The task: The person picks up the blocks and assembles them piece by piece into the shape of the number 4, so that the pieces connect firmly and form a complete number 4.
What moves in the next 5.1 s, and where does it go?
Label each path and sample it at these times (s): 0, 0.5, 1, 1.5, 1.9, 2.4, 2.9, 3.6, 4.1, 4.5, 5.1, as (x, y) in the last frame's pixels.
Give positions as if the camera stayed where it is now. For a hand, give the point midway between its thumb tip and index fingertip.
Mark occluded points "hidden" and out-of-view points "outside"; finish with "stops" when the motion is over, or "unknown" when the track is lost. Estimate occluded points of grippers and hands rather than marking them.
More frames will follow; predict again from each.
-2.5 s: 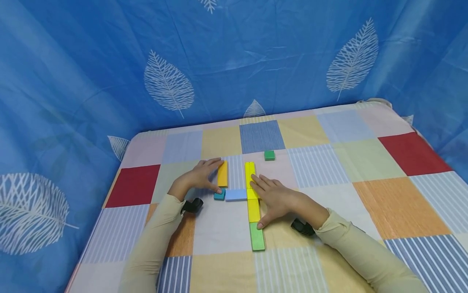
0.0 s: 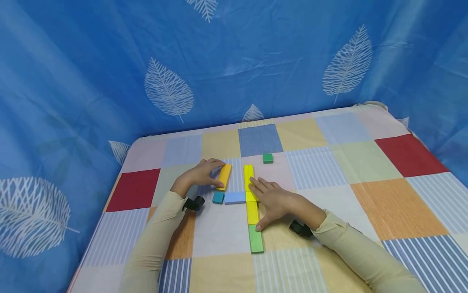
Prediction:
small green square block: (268, 158) (268, 158) (268, 158) (269, 158) (269, 159) (254, 153) (233, 156) (230, 158) stops
left hand: (227, 175) (248, 161) (267, 160) (275, 160) (275, 162) (260, 156) (237, 159) (235, 160) (231, 161) (229, 162) (231, 168)

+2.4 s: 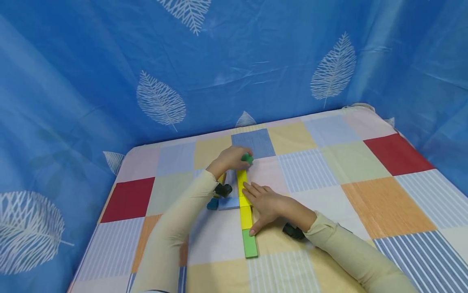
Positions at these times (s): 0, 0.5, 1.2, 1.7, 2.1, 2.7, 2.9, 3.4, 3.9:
small green square block: (247, 159) (227, 162) (223, 164) stops
left hand: (252, 161) (230, 164) (228, 166) (224, 167) (223, 168) (224, 174) stops

